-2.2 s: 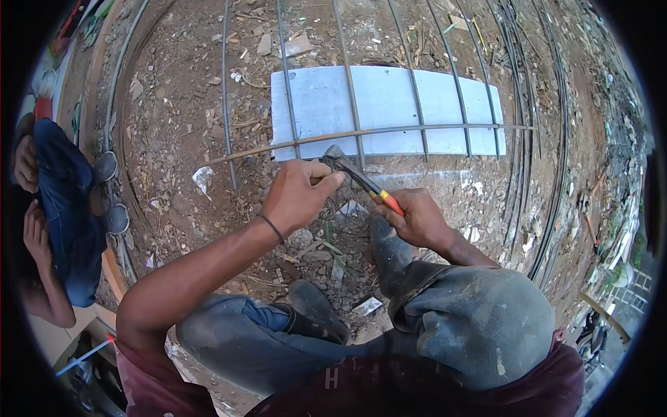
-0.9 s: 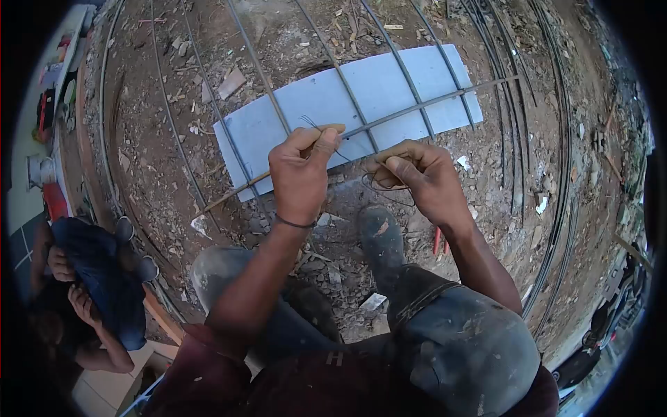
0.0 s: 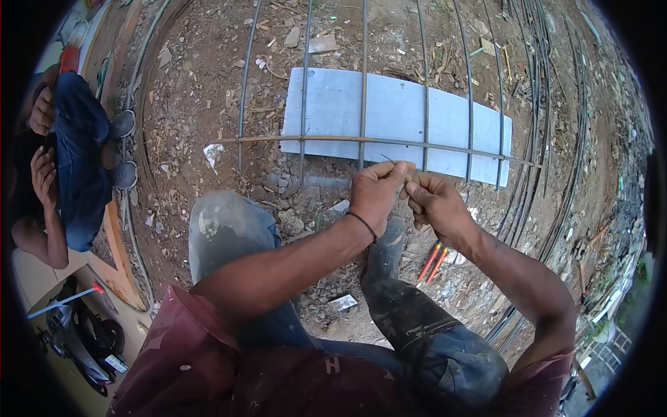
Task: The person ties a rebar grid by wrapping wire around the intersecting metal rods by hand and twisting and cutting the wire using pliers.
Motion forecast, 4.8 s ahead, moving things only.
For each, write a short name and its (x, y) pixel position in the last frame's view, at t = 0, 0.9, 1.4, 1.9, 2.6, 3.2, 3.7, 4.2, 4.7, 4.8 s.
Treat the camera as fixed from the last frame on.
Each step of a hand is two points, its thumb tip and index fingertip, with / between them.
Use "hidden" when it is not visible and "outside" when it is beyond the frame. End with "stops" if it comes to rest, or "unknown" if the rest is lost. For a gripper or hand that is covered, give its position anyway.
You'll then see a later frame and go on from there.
thin dark tie wire: (404, 175) (392, 183) (392, 149) (392, 153) (397, 170) (378, 154) (376, 149) (379, 149) (372, 144) (371, 145)
left hand: (404, 166)/(408, 169) (363, 160)/(364, 161) (363, 161)/(364, 163) (367, 162)/(367, 164) (348, 135)/(366, 163) (362, 150)/(363, 147) (368, 175)/(364, 148) (377, 185)/(370, 146) (370, 175)/(370, 147) (366, 164)/(367, 147)
right hand: (406, 190)/(399, 197) (416, 187)/(415, 194) (421, 145)/(424, 138) (417, 146)/(421, 140) (429, 179)/(422, 177) (391, 154)/(383, 152) (381, 149)/(387, 153) (386, 151)/(387, 140) (372, 142)/(375, 140) (375, 142)/(377, 144)

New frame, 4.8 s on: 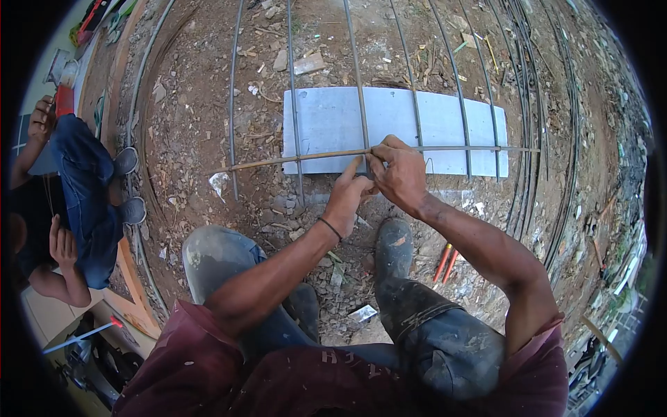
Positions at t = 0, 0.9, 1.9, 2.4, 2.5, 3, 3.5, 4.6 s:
thin dark tie wire: (369, 156) (382, 154) (379, 151) (373, 153) (370, 153) (383, 147) (380, 146) (371, 151)
left hand: (367, 176)/(366, 159) (359, 143)/(368, 151) (359, 143)/(365, 150) (360, 143)/(363, 148) (360, 142)/(364, 147) (366, 144)/(373, 145) (378, 144)/(374, 147) (368, 165)/(367, 148)
right hand: (372, 154)/(375, 155) (395, 158)/(398, 158) (393, 162)/(395, 159) (377, 156)/(382, 156) (378, 162)/(381, 158) (387, 135)/(391, 138) (373, 133)/(377, 135) (366, 135)/(368, 140)

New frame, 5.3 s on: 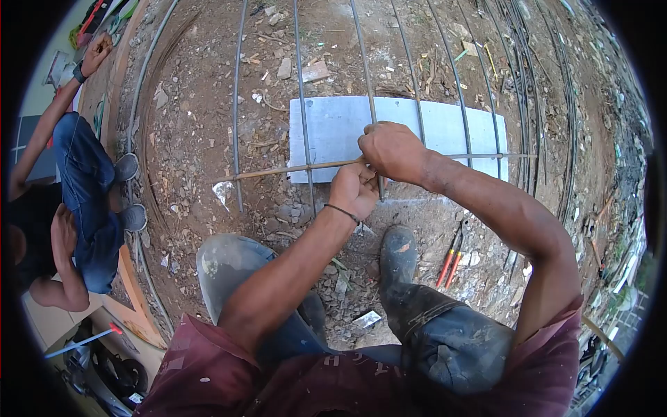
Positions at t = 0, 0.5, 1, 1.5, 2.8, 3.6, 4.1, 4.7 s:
pliers with red and yellow handles: (453, 254) (453, 254) (453, 254) (453, 254) (453, 254) (453, 254) (462, 250) (452, 148)
thin dark tie wire: (371, 167) (385, 161) (413, 192) (374, 145) (404, 167) (380, 124) stops
left hand: (370, 167)/(373, 156) (373, 149)/(378, 152) (374, 150)/(377, 151) (363, 146)/(373, 152) (382, 158)/(382, 160) (378, 158)/(379, 163) (386, 168)/(381, 163) (387, 158)/(382, 160)
right hand: (375, 153)/(377, 149) (391, 158)/(394, 145) (395, 163)/(400, 173) (359, 117)/(368, 117) (410, 153)/(406, 156) (452, 259)/(468, 263) (450, 264)/(453, 265) (481, 153)/(473, 135)

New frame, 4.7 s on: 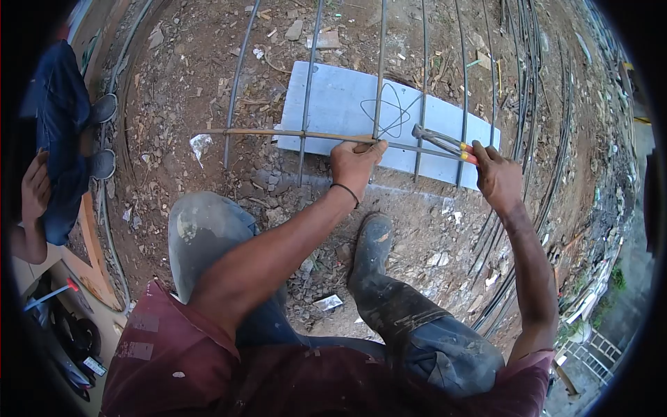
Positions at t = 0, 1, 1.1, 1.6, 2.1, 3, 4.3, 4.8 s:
pliers with red and yellow handles: (452, 147) (411, 111) (413, 110) (412, 111) (402, 118) (393, 142) (390, 136) (364, 135)
thin dark tie wire: (388, 113) (388, 113) (388, 113) (388, 113) (388, 113) (391, 131) (383, 155) (358, 126)
left hand: (386, 142)/(379, 143) (381, 131)/(378, 141) (380, 129)/(377, 142) (377, 127)/(373, 137) (372, 125)/(372, 141) (355, 120)/(366, 144) (334, 115)/(349, 148) (326, 113)/(356, 145)
right hand: (478, 159)/(475, 141) (442, 105)/(411, 76) (441, 100)/(410, 74) (433, 104)/(419, 71) (419, 93)/(431, 85) (428, 135)/(449, 141) (434, 142)/(438, 126) (385, 125)/(378, 105)

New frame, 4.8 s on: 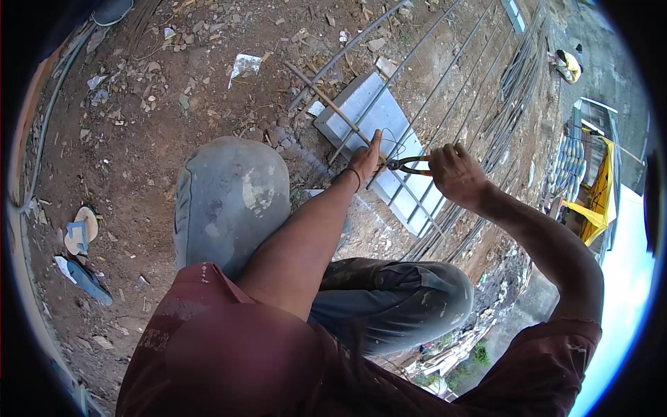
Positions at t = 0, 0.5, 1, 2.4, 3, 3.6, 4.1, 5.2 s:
pliers with red and yellow handles: (419, 165) (423, 174) (422, 183) (421, 259) (415, 247) (403, 246) (412, 238) (415, 253)
thin dark tie wire: (390, 149) (391, 164) (386, 173) (397, 255) (382, 219) (381, 212) (390, 222) (375, 224)
left hand: (380, 127)/(376, 159) (378, 125)/(379, 160) (382, 125)/(378, 159) (416, 251)/(416, 251) (404, 233)/(400, 235) (423, 210)/(416, 217) (434, 222)/(426, 230) (411, 227)/(402, 234)
right hand: (432, 166)/(434, 153) (435, 179)/(450, 187) (427, 205)/(433, 202) (418, 276)/(420, 273) (405, 257)/(403, 242) (399, 255)/(398, 242) (406, 238)/(405, 239) (412, 221)/(418, 220)

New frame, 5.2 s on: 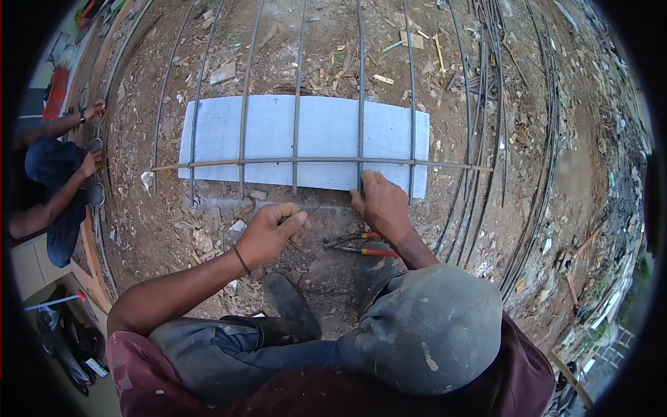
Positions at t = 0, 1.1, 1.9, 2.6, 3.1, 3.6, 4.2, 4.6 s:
pliers with red and yellow handles: (361, 244) (360, 245) (351, 248) (391, 251) (358, 231) (428, 201) (411, 187) (410, 190)
thin dark tie wire: (300, 227) (265, 153) (266, 176) (260, 174) (260, 174) (263, 174) (253, 176) (262, 178)
left hand: (304, 213)/(304, 228) (266, 162)/(266, 143) (278, 170)/(272, 159) (273, 166)/(272, 150) (281, 168)/(271, 152) (280, 166)/(273, 144) (278, 165)/(263, 152) (289, 167)/(276, 154)
right hand: (354, 190)/(368, 183) (381, 251)/(392, 236) (363, 263)/(373, 231) (456, 245)/(441, 225) (416, 210)/(433, 201) (474, 175)/(485, 176) (460, 170)/(460, 162) (455, 176)/(467, 177)

